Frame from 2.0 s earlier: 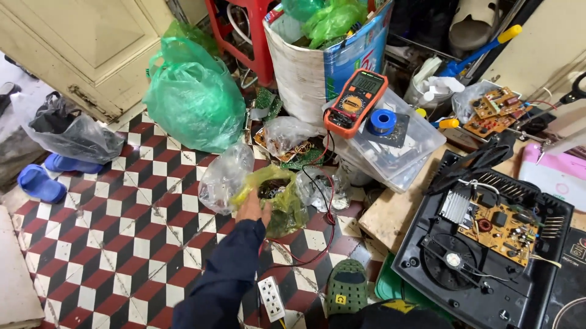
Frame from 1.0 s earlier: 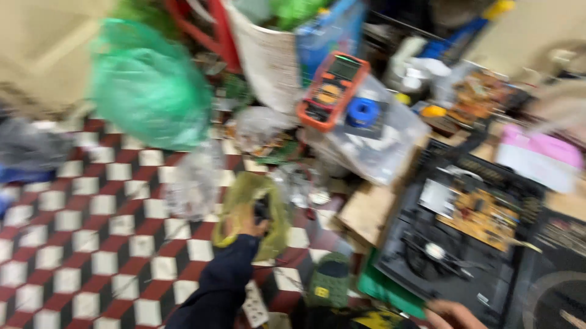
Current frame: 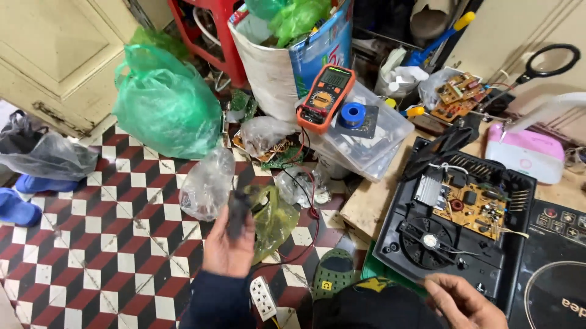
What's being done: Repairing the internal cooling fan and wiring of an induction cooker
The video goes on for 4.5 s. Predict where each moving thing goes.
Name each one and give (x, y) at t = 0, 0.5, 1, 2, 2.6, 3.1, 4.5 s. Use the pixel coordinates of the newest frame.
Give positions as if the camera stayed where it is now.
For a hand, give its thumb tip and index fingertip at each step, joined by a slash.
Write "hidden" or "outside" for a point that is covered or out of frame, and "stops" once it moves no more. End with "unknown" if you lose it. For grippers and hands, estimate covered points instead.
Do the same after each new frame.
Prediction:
black cooling fan with red and black wires: (238, 213) (194, 194) (249, 204) (229, 230) (280, 219) hidden (484, 255)
yellow plastic bag of spare fans: (271, 224) (271, 224) (271, 224) (271, 224) (289, 280) (286, 244) (327, 211)
left hand: (227, 208)/(234, 197) (170, 187)/(188, 169) (231, 209)/(232, 203) (208, 237)/(218, 224) (255, 223)/(262, 202) unknown
right hand: (427, 284)/(423, 283) (443, 291)/(434, 287) (460, 293)/(452, 288) (423, 265)/(408, 265) (266, 270)/(274, 247) (304, 252)/(305, 256) (527, 262)/(512, 238)

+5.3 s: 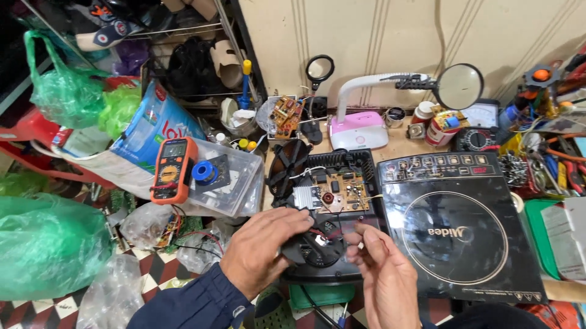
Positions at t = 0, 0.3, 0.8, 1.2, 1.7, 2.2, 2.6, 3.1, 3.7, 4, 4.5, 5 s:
black cooling fan with red and black wires: (309, 238) (303, 236) (301, 229) (303, 227) (303, 226) (324, 219) (314, 226) (313, 229) (310, 230) (318, 223) (338, 210) (277, 248)
left hand: (303, 247)/(306, 221) (291, 245)/(298, 234) (293, 246)/(304, 235) (299, 246)/(306, 236) (298, 246)/(304, 235) (273, 236)/(261, 182) (274, 210)/(280, 198) (273, 214)/(279, 205) (272, 218)/(276, 210) (276, 214)/(280, 206) (300, 199)/(300, 193) (246, 254)/(246, 252)
right hand: (370, 236)/(356, 229) (357, 246)/(344, 237) (371, 237)/(357, 234) (360, 242)/(355, 239) (342, 255)/(341, 244) (360, 247)/(362, 236) (351, 249)/(352, 238) (349, 248)/(348, 238) (351, 245)/(351, 236) (365, 239)/(367, 230) (385, 229)/(387, 219) (354, 277)/(347, 267)

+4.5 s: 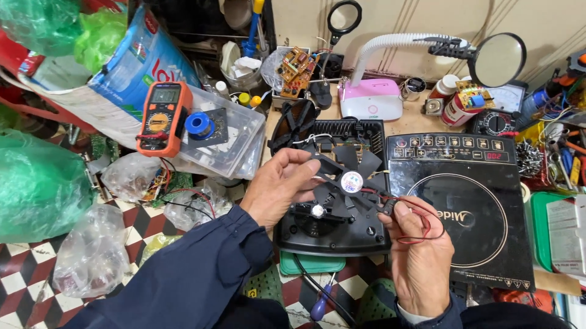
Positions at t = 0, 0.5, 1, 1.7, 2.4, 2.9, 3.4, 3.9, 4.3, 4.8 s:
black cooling fan with red and black wires: (352, 183) (276, 215) (268, 224) (264, 227) (264, 228) (280, 229) (280, 226) (285, 230) (285, 221) (276, 220)
left hand: (314, 166)/(311, 159) (242, 218)/(241, 216) (234, 234)/(233, 231) (227, 238)/(225, 234) (228, 239)/(227, 235) (246, 234)/(244, 230) (255, 228)/(252, 209) (284, 246)/(281, 219) (289, 239)/(284, 210) (289, 226)/(282, 199)
right hand: (400, 207)/(402, 197) (354, 251)/(347, 241) (350, 246)/(346, 249) (368, 247)/(356, 244) (365, 250)/(356, 239) (332, 234)/(326, 228) (327, 230)/(323, 228) (310, 209)/(309, 214) (298, 196)/(296, 199) (296, 195)/(294, 197)

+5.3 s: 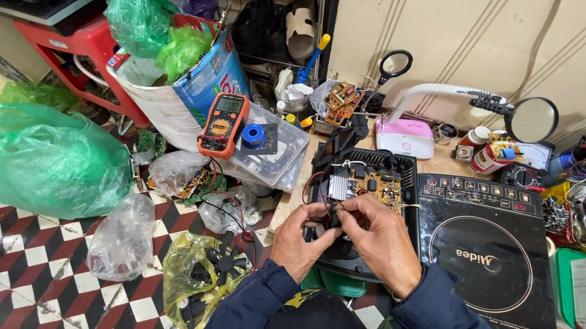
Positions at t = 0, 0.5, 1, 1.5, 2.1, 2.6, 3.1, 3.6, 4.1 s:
black cooling fan with red and black wires: (328, 222) (325, 223) (337, 219) (348, 221) (348, 207) (333, 191) (326, 188) (317, 188) (347, 167)
left hand: (337, 230)/(326, 206) (333, 230)/(324, 211) (316, 242)/(309, 216) (311, 229)/(309, 212) (312, 204)/(309, 199) (318, 189)/(312, 188) (312, 189)/(306, 189) (302, 197)/(294, 188) (329, 179)/(323, 166)
right hand: (340, 214)/(336, 212) (340, 216)/(336, 213) (378, 201)/(377, 202) (400, 216)/(400, 218) (402, 223)/(399, 221) (414, 214)/(410, 211) (403, 216)/(401, 212) (368, 224)/(368, 224) (399, 255)/(398, 254)

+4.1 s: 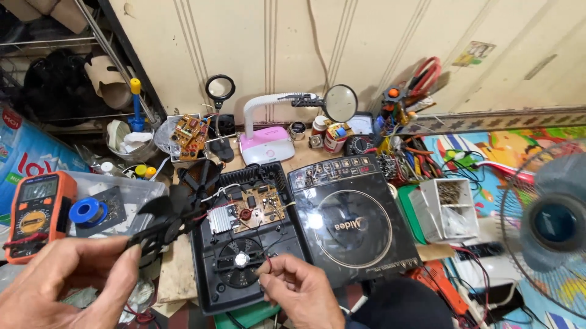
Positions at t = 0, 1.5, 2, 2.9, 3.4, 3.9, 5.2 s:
black cooling fan with red and black wires: (168, 226) (169, 260) (165, 266) (162, 253) (167, 253) (176, 250) (190, 216)
right hand: (262, 277)/(261, 277) (275, 242)/(272, 246) (276, 246)/(274, 248) (275, 244)/(271, 245) (278, 239)/(275, 242) (277, 232)/(276, 232) (269, 202)/(268, 204)

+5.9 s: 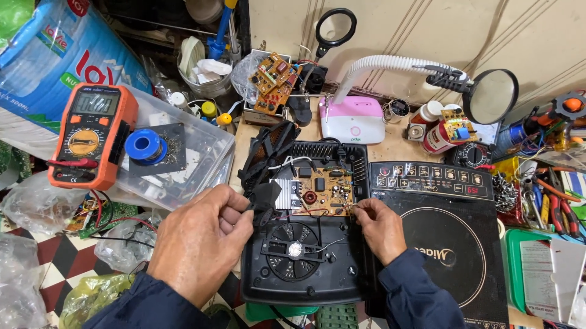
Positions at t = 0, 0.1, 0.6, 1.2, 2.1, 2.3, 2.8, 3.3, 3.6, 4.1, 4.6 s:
black cooling fan with red and black wires: (264, 204) (264, 202) (263, 196) (258, 188) (235, 202) (236, 202) (242, 202) (247, 199) (250, 198) stops
left hand: (253, 221)/(250, 205) (252, 219)/(249, 204) (249, 208)/(246, 203) (240, 205)/(238, 198) (205, 211)/(201, 200) (203, 211)/(200, 200) (213, 212)/(208, 196) (219, 206)/(214, 195) (222, 205)/(218, 193) (221, 204)/(219, 198) (219, 204)/(218, 203)
right hand: (356, 209)/(356, 211) (353, 205)/(352, 208) (342, 194)/(347, 197) (351, 204)/(350, 206) (362, 203)/(360, 201) (354, 203)/(353, 200) (351, 197)/(347, 190) (347, 196)/(348, 193) stops

